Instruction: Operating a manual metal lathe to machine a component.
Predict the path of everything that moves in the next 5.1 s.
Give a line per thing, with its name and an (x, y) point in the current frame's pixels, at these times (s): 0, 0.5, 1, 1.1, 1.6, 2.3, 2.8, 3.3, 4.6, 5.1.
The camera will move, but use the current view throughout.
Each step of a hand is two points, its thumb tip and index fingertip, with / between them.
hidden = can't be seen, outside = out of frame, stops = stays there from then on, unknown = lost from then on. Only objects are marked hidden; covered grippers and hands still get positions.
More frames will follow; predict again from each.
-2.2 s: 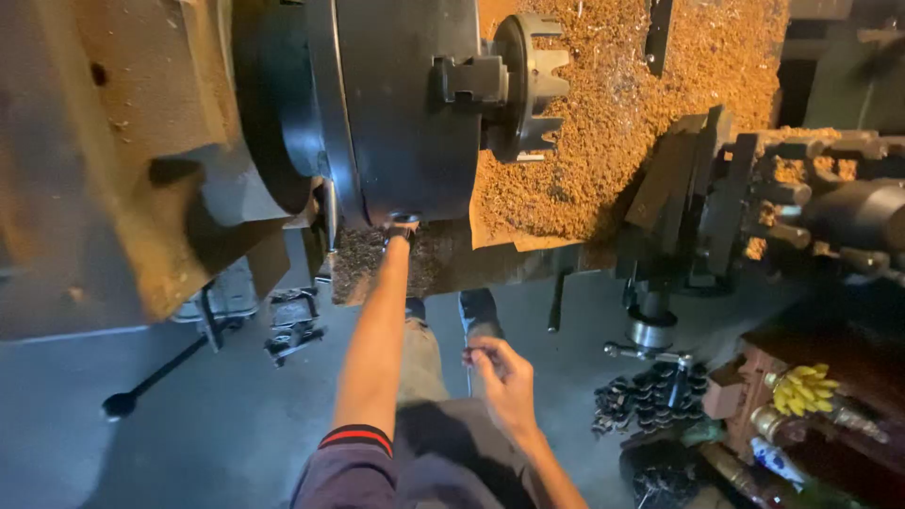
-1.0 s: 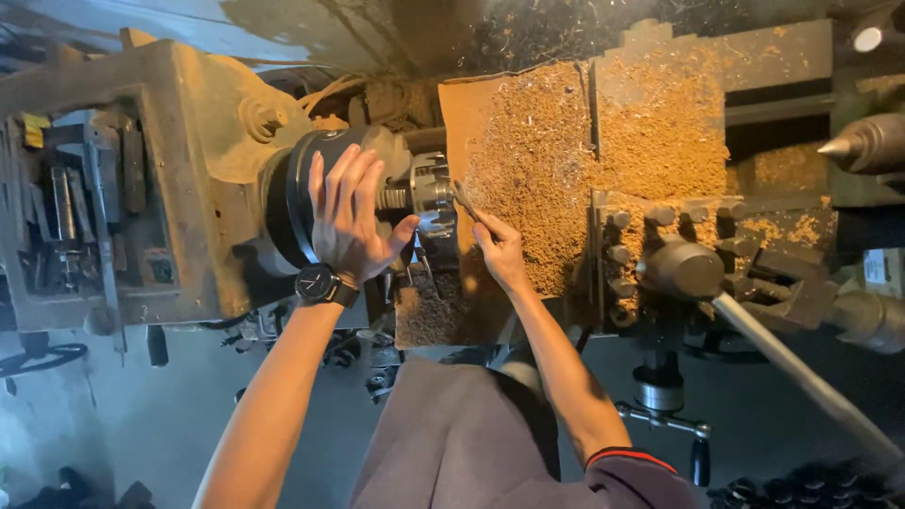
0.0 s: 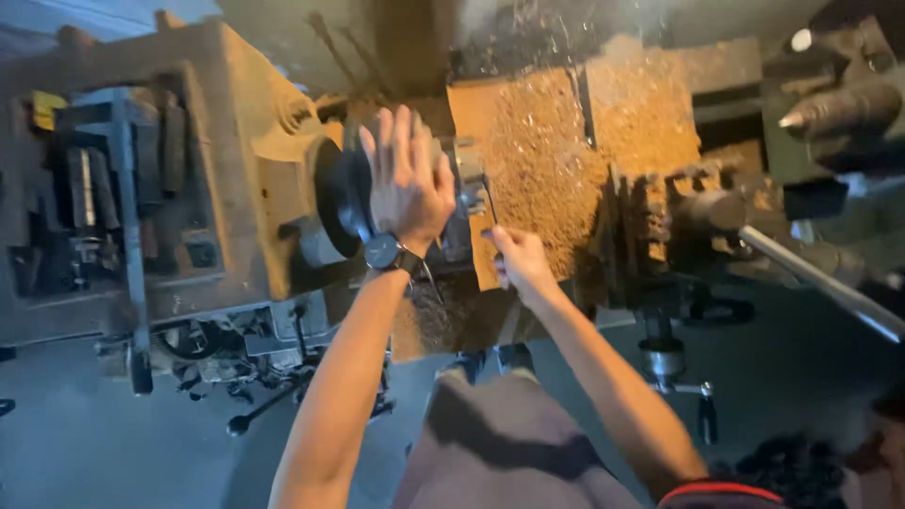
T-handle socket wrench: hidden hidden hidden hidden (491, 348) (660, 152) (667, 160) (673, 134) (669, 187) (719, 197)
round black lathe chuck: (392, 184) (386, 189) (419, 189) (411, 186) (409, 173) stops
left hand: (448, 158)/(431, 132) (441, 173)/(424, 172) (440, 172)/(421, 167) (438, 167)/(420, 160) (466, 162)/(445, 144) (539, 169)/(553, 125) (647, 167)/(641, 167) (564, 282)/(568, 278) (650, 208)/(642, 192) (604, 201)/(613, 185)
right hand: (499, 225)/(490, 233) (436, 304)/(440, 301) (423, 314)/(428, 306) (419, 309)/(425, 299) (487, 364)/(492, 355) (673, 167)/(662, 144) (667, 161)/(678, 157) (682, 105)/(710, 96) (682, 171)/(694, 178) (765, 200)/(850, 131)

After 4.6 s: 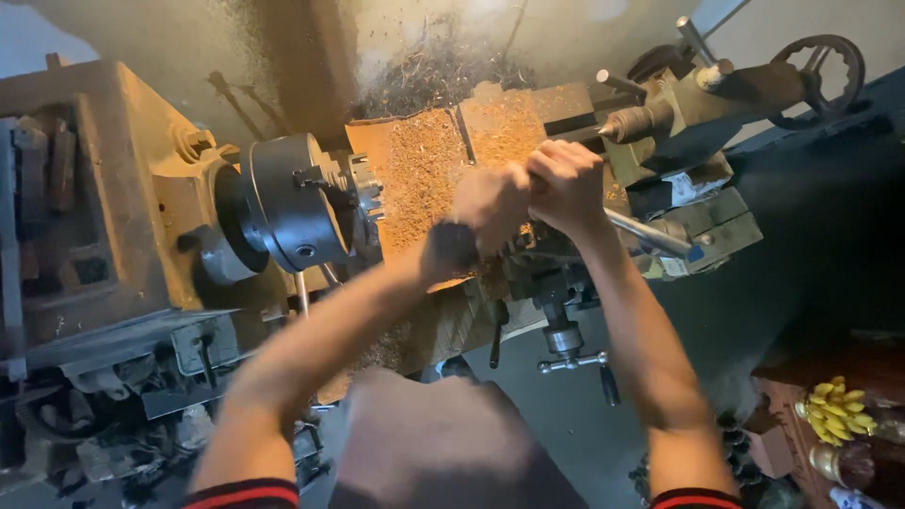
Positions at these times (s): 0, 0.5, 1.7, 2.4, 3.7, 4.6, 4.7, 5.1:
T-handle socket wrench: (529, 184) (563, 181) (542, 183) stops
flat metal shim strip: hidden (502, 229) (424, 271) (427, 272) (331, 265) outside outside outside
dark square-shank lathe tool bit: hidden (504, 219) (504, 219) (504, 219) (430, 248) (97, 233) (82, 211) (62, 195)
left hand: (518, 204)/(510, 192) (490, 212)/(497, 199) (431, 274)/(424, 264) (436, 272)/(431, 261) (334, 278)/(329, 260) outside outside outside
right hand: (530, 164)/(540, 169) (591, 174)/(630, 109) (458, 209)/(499, 174) (459, 233)/(507, 214) (447, 260)/(439, 261) (102, 262)/(127, 257) (76, 234)/(108, 231) (19, 230)/(77, 221)

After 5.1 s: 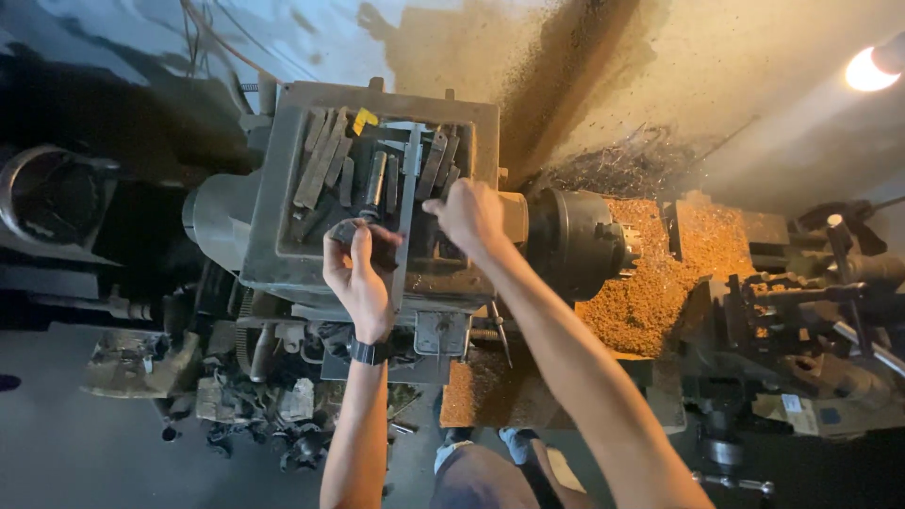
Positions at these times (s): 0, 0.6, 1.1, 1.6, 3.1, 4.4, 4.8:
flat metal shim strip: (353, 230) (354, 288) (499, 286) (643, 431) (643, 359) (688, 396) (690, 408)
pointed steel lathe tool bit: (431, 165) (428, 155) (594, 268) (842, 498) (756, 403) (789, 399) (792, 414)
left hand: (361, 229)/(366, 227) (367, 291)/(369, 284) (528, 293)/(511, 264) (659, 439)/(657, 435) (660, 361)/(656, 365) (681, 382)/(679, 381) (686, 392)/(685, 386)
right hand: (425, 206)/(459, 213) (457, 129)/(467, 121) (550, 237)/(551, 238) (716, 467)/(710, 461) (678, 412)/(678, 412) (699, 398)/(697, 396) (692, 410)/(689, 402)

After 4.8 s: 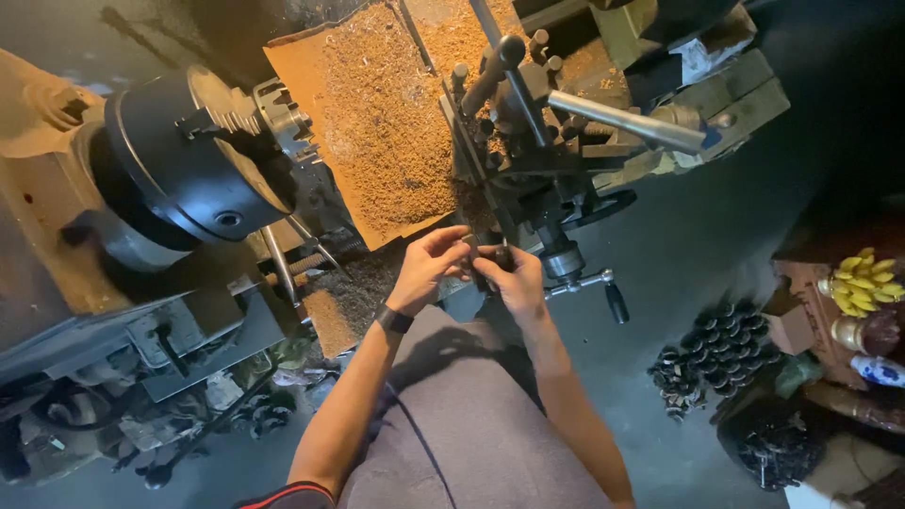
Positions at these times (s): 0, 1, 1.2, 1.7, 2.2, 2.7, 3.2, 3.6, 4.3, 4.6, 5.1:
flat metal shim strip: (477, 260) (471, 254) (473, 256) (477, 267) (474, 261) (474, 254) (469, 254) (467, 250) (458, 233) (461, 222) (467, 183)
pointed steel lathe tool bit: (503, 256) (508, 252) (509, 251) (508, 254) (507, 259) (505, 264) (489, 271) (505, 242) (463, 231) (467, 221) (467, 176)
left hand: (463, 248)/(468, 238) (456, 241)/(459, 241) (457, 245)/(460, 242) (463, 252)/(473, 240) (461, 253)/(471, 239) (466, 252)/(471, 239) (457, 251)/(465, 237) (447, 241)/(457, 231) (466, 242)/(475, 230) (458, 224)/(468, 209) (463, 171)/(467, 170)
right hand: (479, 262)/(478, 252) (483, 255)/(483, 254) (485, 256)/(482, 255) (483, 262)/(480, 256) (485, 266)/(487, 260) (484, 265)/(491, 259) (474, 273)/(472, 256) (497, 270)/(501, 242) (469, 248)/(479, 228) (471, 247)/(479, 226) (473, 205)/(479, 184)

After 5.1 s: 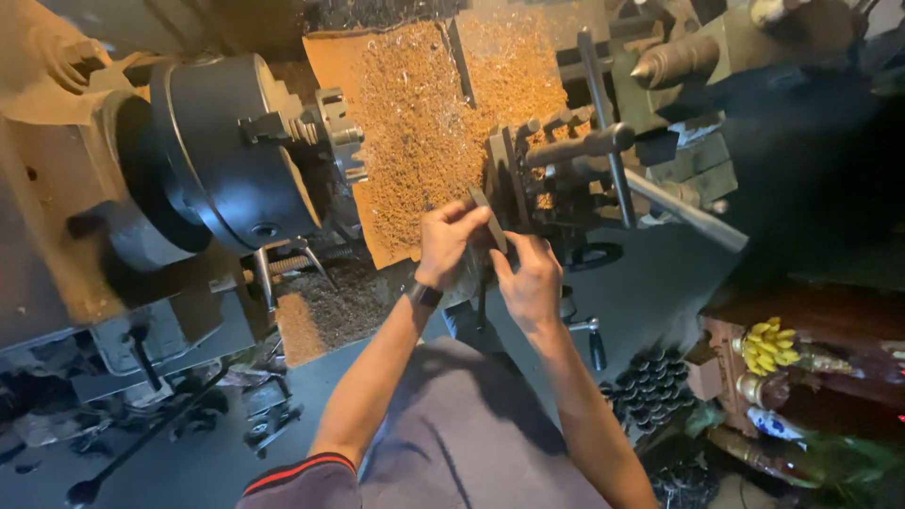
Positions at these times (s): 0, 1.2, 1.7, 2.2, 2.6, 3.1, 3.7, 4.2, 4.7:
T-handle socket wrench: (594, 144) (594, 144) (576, 128) (581, 120) (580, 120) (580, 120) (567, 120) (560, 97) (542, 84)
flat metal shim strip: (484, 223) (491, 168) (488, 171) (489, 168) (487, 164) (486, 167) (482, 163) (483, 171) (475, 166)
pointed steel lathe tool bit: (489, 221) (498, 158) (494, 164) (496, 160) (494, 158) (494, 161) (491, 155) (493, 164) (482, 161)
left hand: (483, 212)/(485, 210) (490, 159)/(487, 133) (475, 137)/(488, 145) (478, 135)/(489, 147) (476, 133)/(487, 144) (473, 134)/(482, 148) (468, 133)/(480, 139) stops
right hand: (496, 253)/(507, 234) (625, 183)/(664, 133) (568, 95)/(584, 28) (614, 70)/(608, 44) (575, 246)/(584, 248) (610, 117)/(576, 57) (563, 148)/(566, 83) (585, 88)/(559, 89) (552, 62)/(531, 8)

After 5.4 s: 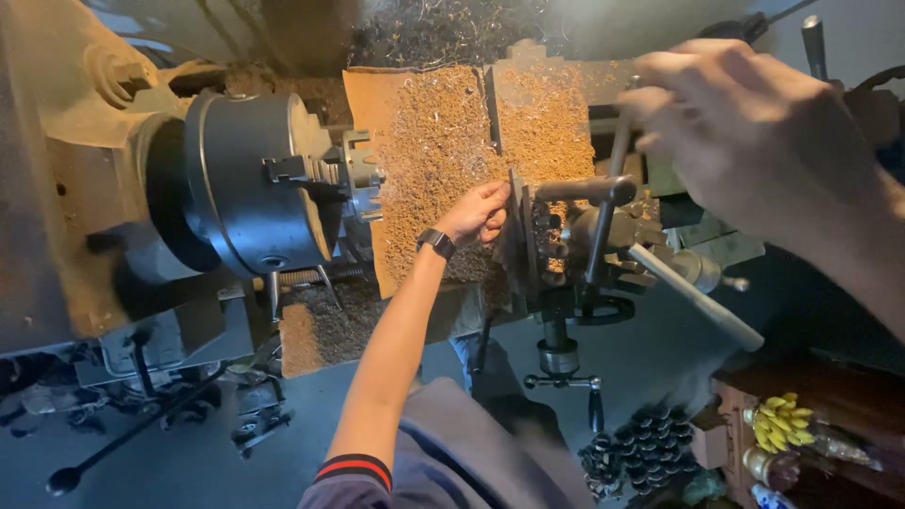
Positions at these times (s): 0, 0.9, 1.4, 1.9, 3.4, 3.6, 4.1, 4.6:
T-handle socket wrench: (598, 191) (596, 186) (604, 226) (608, 199) (607, 166) (629, 178) (442, 351) (304, 285)
left hand: (507, 185)/(517, 198) (504, 187)/(518, 193) (452, 186)/(464, 176) (621, 101)/(621, 64) (610, 30)/outside (631, 191)/(619, 147) (424, 375)/(421, 354) (333, 263)/(330, 265)
right hand: (647, 146)/(672, 128) (589, 193)/(636, 144) (594, 242)/(607, 218) (589, 210)/(632, 204) (599, 154)/(638, 165) (719, 231)/(743, 199) (588, 356)/(569, 350) (430, 347)/(422, 340)

